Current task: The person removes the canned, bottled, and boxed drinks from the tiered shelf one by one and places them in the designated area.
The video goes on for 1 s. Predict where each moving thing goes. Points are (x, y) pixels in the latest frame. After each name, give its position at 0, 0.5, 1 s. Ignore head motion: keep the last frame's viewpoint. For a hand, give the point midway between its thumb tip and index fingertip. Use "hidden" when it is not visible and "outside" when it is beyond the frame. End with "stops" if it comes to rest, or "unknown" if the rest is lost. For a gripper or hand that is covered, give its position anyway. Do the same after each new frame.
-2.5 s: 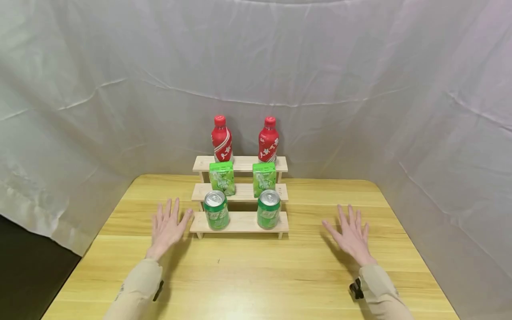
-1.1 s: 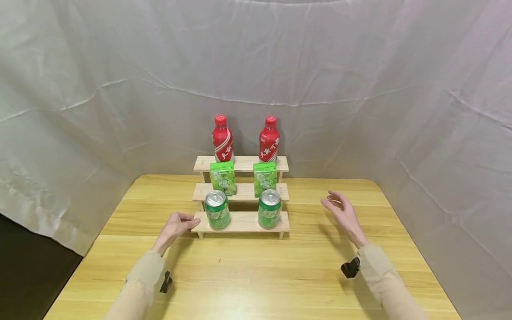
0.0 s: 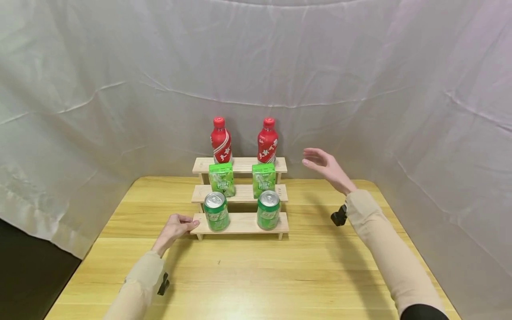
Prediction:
right hand: (306, 156) (292, 138) (276, 128)

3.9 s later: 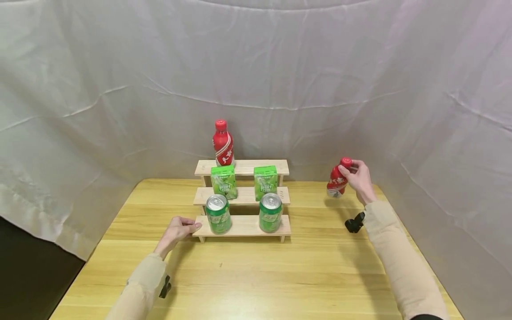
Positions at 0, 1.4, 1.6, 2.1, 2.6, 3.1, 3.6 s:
red drink bottle: (339, 178) (338, 194) stops
right hand: (346, 164) (347, 180) (347, 180) (343, 171) (328, 154) (300, 142) (270, 128)

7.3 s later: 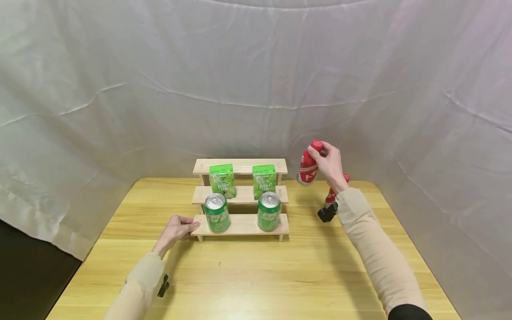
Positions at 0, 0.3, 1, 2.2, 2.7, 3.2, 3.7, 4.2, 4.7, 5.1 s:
red drink bottle: (310, 164) (309, 178) (308, 192) (312, 192) stops
green drink carton: (264, 181) (264, 181) (264, 181) (264, 181) (264, 181) (264, 181) (266, 181) (276, 180) (297, 183) (320, 190)
right hand: (312, 146) (312, 161) (311, 176) (286, 164) (270, 170) (267, 171) (270, 171) (284, 172) (306, 175) (329, 182)

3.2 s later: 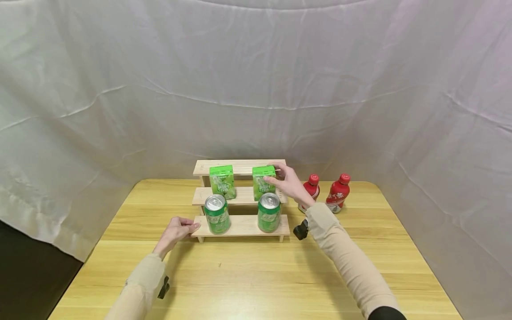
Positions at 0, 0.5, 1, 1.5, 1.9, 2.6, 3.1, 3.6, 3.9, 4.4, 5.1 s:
green drink carton: (264, 181) (266, 181) (275, 181) (297, 184) (319, 191) (341, 209) (342, 216) (342, 217) stops
right hand: (267, 172) (270, 172) (283, 172) (306, 176) (329, 183) (352, 200) (350, 207) (353, 207) (353, 200) (326, 181) (274, 166)

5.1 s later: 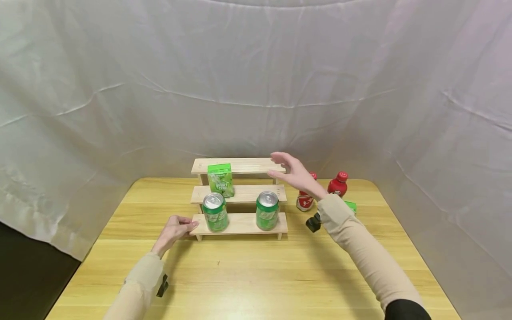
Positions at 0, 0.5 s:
right hand: (272, 164) (239, 166)

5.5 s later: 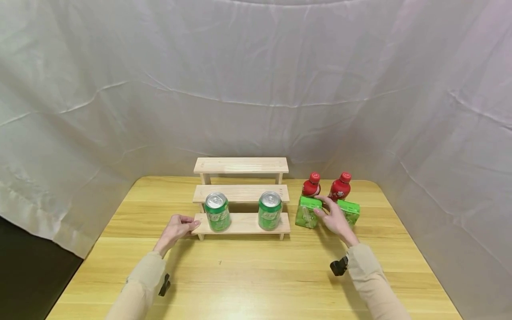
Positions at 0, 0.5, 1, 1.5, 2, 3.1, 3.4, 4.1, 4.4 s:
green soda can: (270, 211) (270, 211) (270, 211) (270, 211) (269, 211) (297, 217) (315, 221) (346, 234) (348, 236)
right hand: (316, 203) (306, 199) (285, 201) (270, 203) (269, 203) (299, 209) (317, 214) (348, 227) (351, 228)

